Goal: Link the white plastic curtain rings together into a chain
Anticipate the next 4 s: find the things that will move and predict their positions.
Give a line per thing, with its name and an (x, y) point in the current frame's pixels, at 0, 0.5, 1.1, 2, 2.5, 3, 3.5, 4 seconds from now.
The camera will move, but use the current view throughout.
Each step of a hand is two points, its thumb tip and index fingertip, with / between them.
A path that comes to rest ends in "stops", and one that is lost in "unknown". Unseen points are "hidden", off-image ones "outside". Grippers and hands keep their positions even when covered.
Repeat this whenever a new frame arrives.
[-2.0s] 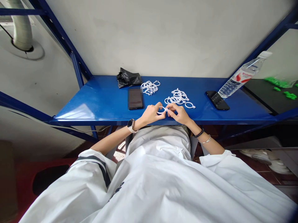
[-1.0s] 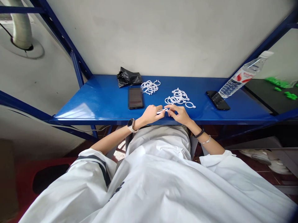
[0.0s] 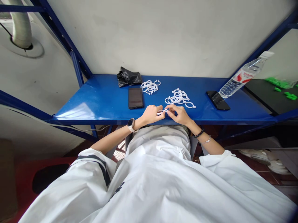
white plastic curtain ring: (162, 112) (162, 112) (163, 111) (163, 110) (163, 108) (167, 105) stops
left hand: (164, 112)/(160, 115) (164, 112)/(160, 115) (166, 113)/(163, 110) (165, 114)/(165, 108) (164, 112)/(164, 104) (164, 108)/(161, 110) stops

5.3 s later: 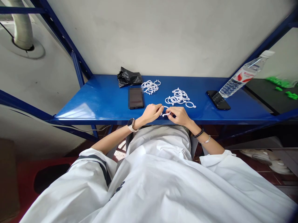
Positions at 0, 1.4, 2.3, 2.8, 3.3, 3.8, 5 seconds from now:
left hand: (164, 106)/(158, 113) (166, 107)/(164, 110) (167, 111)/(163, 114) stops

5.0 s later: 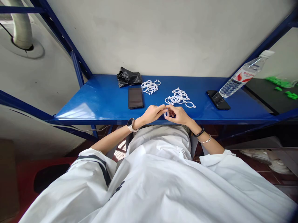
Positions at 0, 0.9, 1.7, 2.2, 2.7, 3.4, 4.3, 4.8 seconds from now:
white plastic curtain ring: (166, 113) (166, 113) (166, 112) (166, 112) (167, 111) (166, 111) (168, 107) (168, 106)
right hand: (164, 117)/(164, 111) (165, 117)/(164, 111) (164, 116)/(164, 109) (164, 116)/(163, 108) (164, 115)/(164, 107) (164, 115)/(163, 107) (165, 111)/(166, 102) (167, 112)/(164, 102)

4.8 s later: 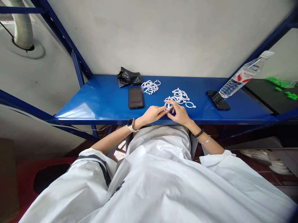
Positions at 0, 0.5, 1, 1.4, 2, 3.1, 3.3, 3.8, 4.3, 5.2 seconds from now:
white plastic curtain ring: (168, 106) (166, 105) (165, 107) (166, 107) (165, 107) (163, 107) (163, 107) (164, 106) (163, 110) (163, 110)
left hand: (168, 111)/(163, 114) (167, 110)/(162, 114) (168, 111)/(161, 115) (169, 112)/(164, 112) (169, 112)/(161, 114) (168, 111)/(164, 110) (168, 111)/(165, 106) (168, 110)/(165, 102) (170, 114)/(163, 109) (170, 113)/(164, 108)
right hand: (167, 112)/(164, 102) (169, 110)/(168, 105) (170, 109)/(169, 108) (172, 108)/(171, 107) (171, 108)/(171, 108) (168, 110)/(167, 109) stops

